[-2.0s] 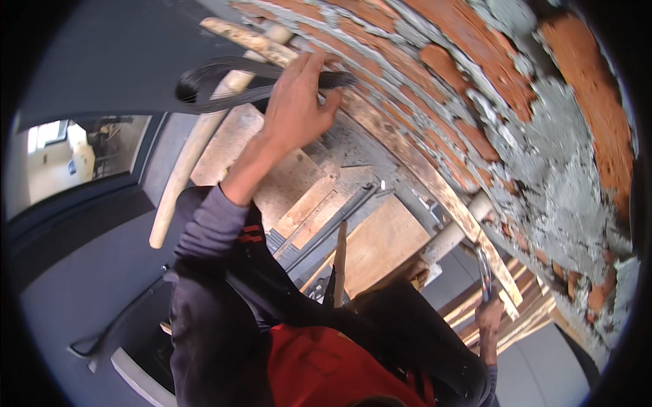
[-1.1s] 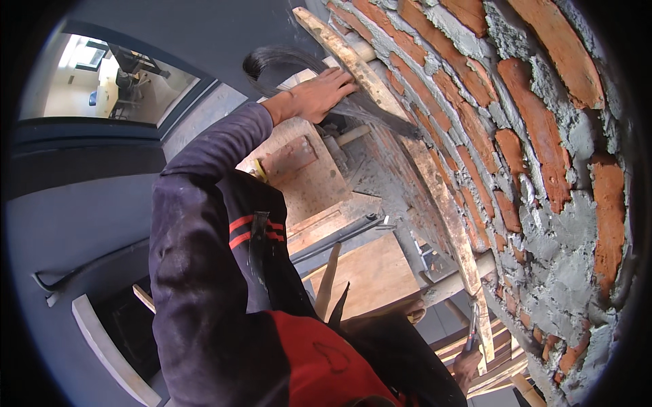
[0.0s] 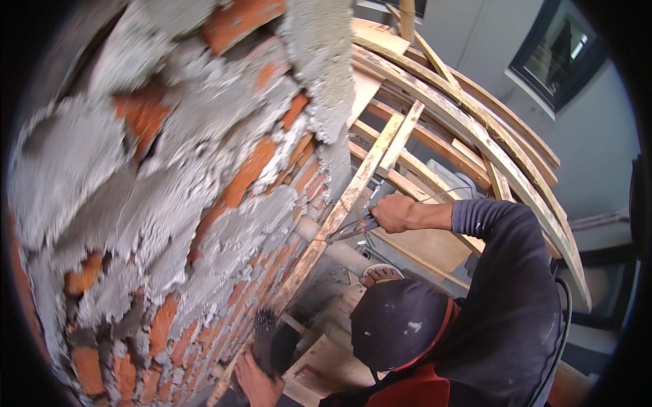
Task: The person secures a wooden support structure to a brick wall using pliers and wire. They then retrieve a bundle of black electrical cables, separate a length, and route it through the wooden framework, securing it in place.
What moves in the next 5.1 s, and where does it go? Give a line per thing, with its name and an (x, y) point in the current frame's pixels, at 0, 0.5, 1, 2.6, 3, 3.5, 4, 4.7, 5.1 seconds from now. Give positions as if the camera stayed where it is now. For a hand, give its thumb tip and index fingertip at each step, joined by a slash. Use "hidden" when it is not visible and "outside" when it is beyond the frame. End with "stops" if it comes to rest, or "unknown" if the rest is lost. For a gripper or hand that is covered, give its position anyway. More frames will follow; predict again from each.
bundle of black tie wire: (269, 346) (378, 127) (463, 47) (467, 114) stops
blue-handled pliers: (354, 228) (348, 233) (343, 238) (362, 241) (353, 236) (363, 231) (370, 239) (366, 233) (369, 213)
thin length of tie wire: (433, 194) hidden hidden hidden (356, 229) hidden hidden hidden hidden
left hand: (268, 373)/(244, 346) (388, 180)/(381, 128) (467, 85)/(461, 53) (364, 218)/(371, 223) (323, 254)/(350, 249) (347, 219)/(353, 218) (337, 228)/(345, 227) (340, 220)/(345, 231) (346, 209)/(352, 212)
right hand: (385, 219)/(386, 217) (371, 231)/(370, 228) (366, 238)/(370, 236) (373, 240)/(371, 237) (380, 242)/(389, 233) (386, 235)/(385, 228) (386, 253)/(393, 252) (394, 246)/(374, 215) (390, 202)/(380, 198)

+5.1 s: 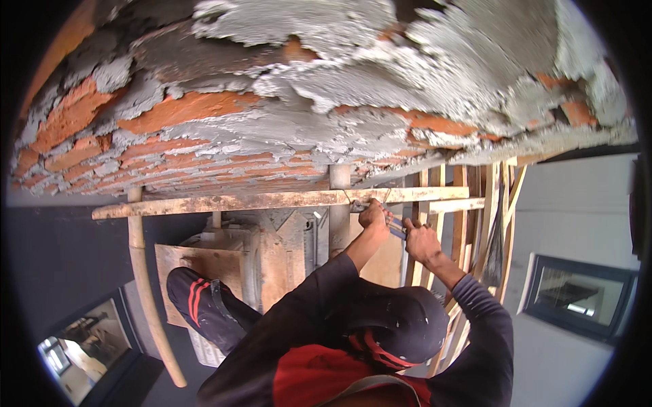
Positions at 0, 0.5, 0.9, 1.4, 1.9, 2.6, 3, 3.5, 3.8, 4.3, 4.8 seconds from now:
blue-handled pliers: (390, 223) (391, 221) (384, 222) (388, 224) (383, 225) (388, 219) (388, 216) (393, 225) (394, 226) (401, 213) (404, 211)
thin length of tie wire: hidden hidden hidden hidden hidden hidden hidden (400, 256) (427, 258) hidden hidden
left hand: (378, 200)/(380, 208) (374, 193)/(382, 206) (370, 218)/(375, 212) (379, 222)/(376, 210) (375, 224)/(377, 216) (380, 218)/(383, 214) (390, 208)/(391, 213) (381, 198)/(386, 201) (385, 197)/(385, 207) (390, 191)/(394, 199) (392, 193)/(399, 200)
right hand: (412, 235)/(409, 224) (413, 237)/(409, 225) (408, 244)/(404, 220) (412, 243)/(405, 214) (396, 250)/(394, 222) (408, 237)/(405, 215) (410, 230)/(402, 213) (402, 244)/(402, 241) (402, 239)/(403, 234) (418, 229)/(414, 204) (425, 230)/(413, 205)

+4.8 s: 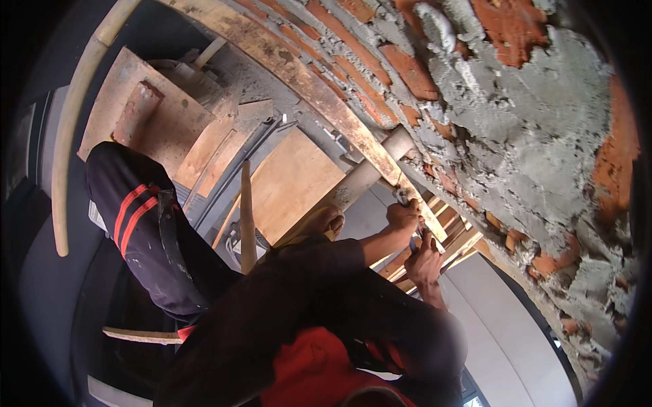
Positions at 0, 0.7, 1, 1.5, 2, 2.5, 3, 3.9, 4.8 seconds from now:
blue-handled pliers: (414, 222) (413, 223) (409, 221) (405, 232) (406, 226) (409, 225) (399, 230) stops
left hand: (416, 198)/(417, 210) (418, 207)/(418, 216) (416, 203)/(413, 214) (420, 205)/(414, 210) (421, 207)/(417, 213) (420, 208)/(416, 217) (416, 203)/(414, 212) (415, 207)/(410, 219) (390, 226)/(387, 204)
right hand: (416, 251)/(425, 226) (411, 256)/(417, 228) (406, 253)/(410, 231) (400, 257)/(398, 249) (402, 258)/(429, 237) (407, 260)/(419, 229) (396, 270)/(388, 247) (396, 257)/(382, 257) (375, 256)/(379, 236)

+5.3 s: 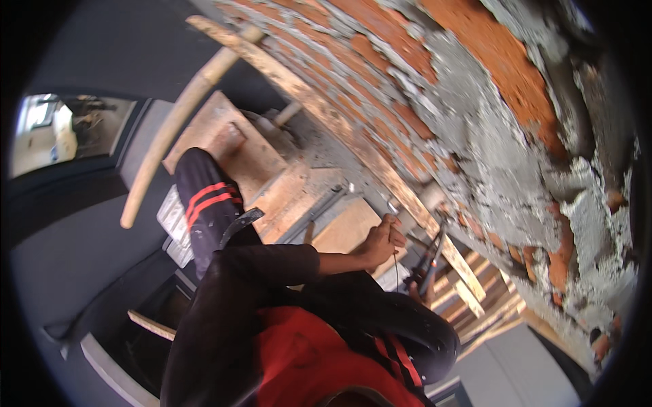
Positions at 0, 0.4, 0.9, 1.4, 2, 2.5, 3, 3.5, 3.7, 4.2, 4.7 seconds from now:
blue-handled pliers: (429, 259) (426, 233) (358, 132) (235, 76) (376, 131) (257, 238) (265, 243) (271, 247) stops
thin length of tie wire: (395, 254) (355, 207) (272, 138) (181, 88) (177, 264) (173, 242) (171, 216) (213, 100) (249, 109) (245, 73) (248, 66)
left hand: (395, 231)/(398, 227) (346, 180)/(351, 180) (263, 125)/(272, 125) (181, 93)/(195, 89) (152, 291)/(197, 297) (153, 272)/(163, 231) (152, 245)/(156, 216) (185, 69)/(200, 64) (218, 86)/(224, 86) (212, 26)/(212, 22) (229, 16)/(225, 10)
right hand: (411, 283)/(427, 266) (417, 256)/(426, 233) (326, 162)/(328, 151) (192, 97)/(191, 81) (241, 140)/(236, 77) (184, 224)/(169, 195) (234, 265)/(217, 239) (236, 147)/(235, 138) (270, 132)/(269, 128) (274, 109)/(274, 110) (263, 82)/(264, 85)

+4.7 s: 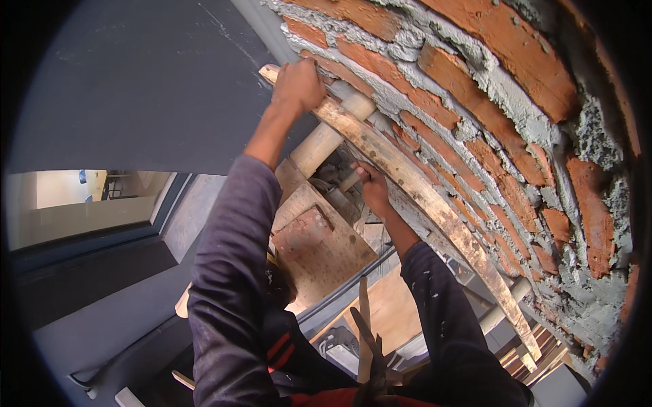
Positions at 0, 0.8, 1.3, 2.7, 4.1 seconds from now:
thin length of tie wire: (344, 148) (346, 150) (343, 170) (336, 129) (337, 117)
left hand: (321, 76)/(310, 63) (318, 76)/(307, 73) (337, 105)/(336, 104) (329, 134)/(332, 114) (337, 139)/(338, 133)
right hand: (359, 167)/(355, 167) (356, 173)/(360, 166) (349, 191)/(342, 184) (344, 162)/(337, 163) (378, 174)/(383, 139)

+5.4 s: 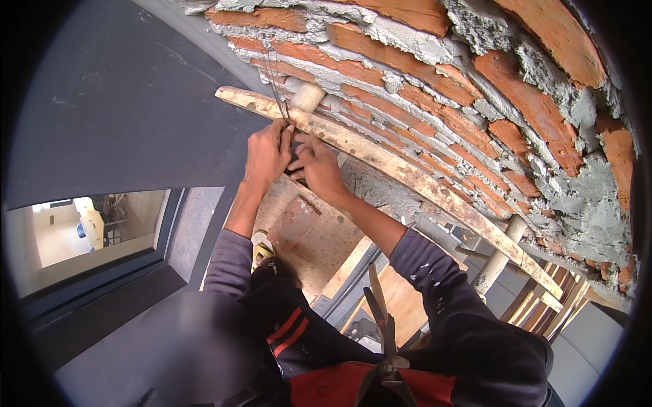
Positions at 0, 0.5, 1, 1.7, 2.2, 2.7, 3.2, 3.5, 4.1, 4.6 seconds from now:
left hand: (290, 128)/(288, 125) (287, 126)/(286, 125) (286, 119)/(278, 112) (276, 122)/(282, 120) (271, 129)/(277, 120) (283, 134)/(275, 132) (282, 122)/(277, 136) (277, 123)/(262, 130) (263, 133)/(265, 122) (271, 120)/(271, 118)
right hand: (297, 149)/(294, 142) (288, 136)/(281, 142) (293, 143)/(291, 148) (295, 139)/(297, 145) (300, 141)/(304, 141) (288, 117)/(299, 110) (352, 169)/(351, 157) (359, 254)/(356, 241) (356, 289)/(351, 276) (352, 287)/(345, 275)

